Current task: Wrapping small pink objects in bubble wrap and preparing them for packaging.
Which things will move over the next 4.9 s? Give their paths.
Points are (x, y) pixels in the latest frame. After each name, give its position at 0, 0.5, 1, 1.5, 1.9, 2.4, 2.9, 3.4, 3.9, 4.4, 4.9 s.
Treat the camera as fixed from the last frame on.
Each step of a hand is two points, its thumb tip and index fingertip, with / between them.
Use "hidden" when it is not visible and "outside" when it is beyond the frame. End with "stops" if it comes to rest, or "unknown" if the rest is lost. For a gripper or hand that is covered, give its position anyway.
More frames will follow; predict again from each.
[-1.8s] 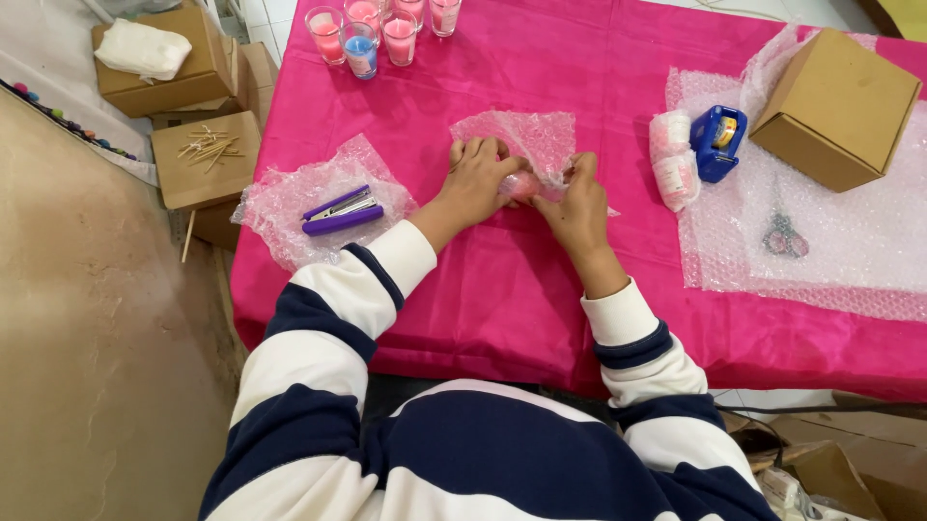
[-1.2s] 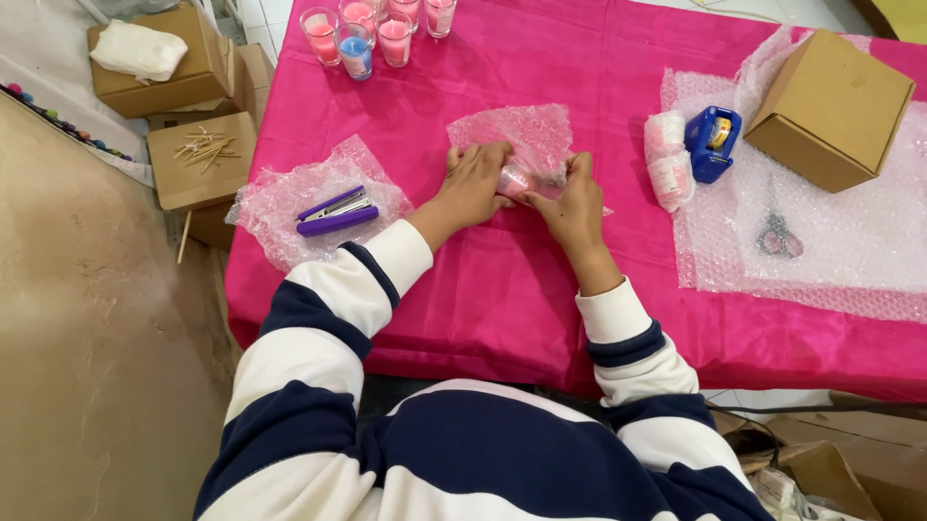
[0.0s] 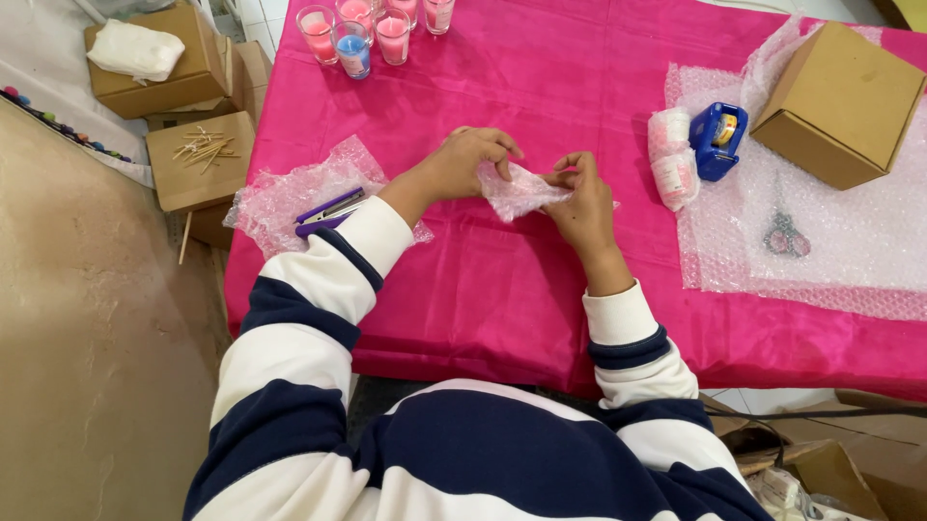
pink candle in glass: (519, 188) (521, 190) (521, 188) (524, 184) (523, 181) (524, 179) (524, 182) (526, 178) (526, 175) (523, 173) (526, 165)
small bubble wrap sheet: (519, 190) (520, 194) (519, 192) (522, 187) (524, 182) (525, 182) (526, 183) (528, 180) (528, 177) (525, 174) (527, 167)
left hand: (501, 197)/(505, 178) (510, 193)/(516, 182) (515, 187)/(510, 181) (508, 186)/(512, 176) (515, 190)/(514, 174) (516, 187)/(516, 175) (518, 195)/(516, 177) (513, 187)/(515, 174) (519, 190)/(519, 172) (519, 192)/(521, 170) (518, 174)/(519, 161)
right hand: (535, 204)/(558, 171) (536, 203)/(533, 180) (540, 207)/(541, 181) (534, 211)/(539, 165) (529, 201)/(536, 171) (534, 203)/(541, 170) (540, 201)/(542, 175) (541, 199)/(539, 169) (540, 189)/(541, 161) (537, 190)/(537, 164) (534, 186)/(537, 157)

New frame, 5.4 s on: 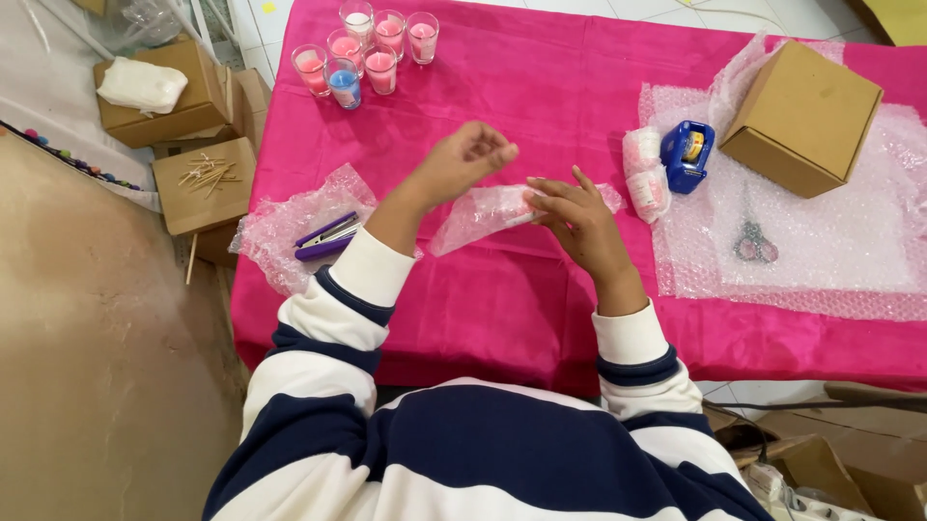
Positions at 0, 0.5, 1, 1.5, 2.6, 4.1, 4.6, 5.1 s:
pink candle in glass: (519, 203) (531, 211) (524, 188) (502, 179) (506, 177) (514, 179) (527, 184) (528, 182)
small bubble wrap sheet: (504, 208) (522, 221) (535, 181) (509, 170) (511, 170) (521, 168) (535, 176) (539, 171)
piece of clear tape: hidden hidden hidden hidden hidden (688, 188) (683, 179) (539, 196)
left hand: (514, 156)/(508, 145) (529, 218)/(525, 217) (521, 195)/(522, 202) (489, 186)/(507, 194) (495, 185)/(510, 192) (504, 188)/(516, 194) (522, 194)/(516, 195) (527, 205)/(516, 191)
right hand: (528, 219)/(525, 200) (549, 218)/(543, 204) (615, 175)/(632, 159) (696, 156)/(701, 163) (701, 166)/(712, 168) (679, 187)/(678, 189) (693, 172)/(694, 175) (547, 196)/(545, 191)

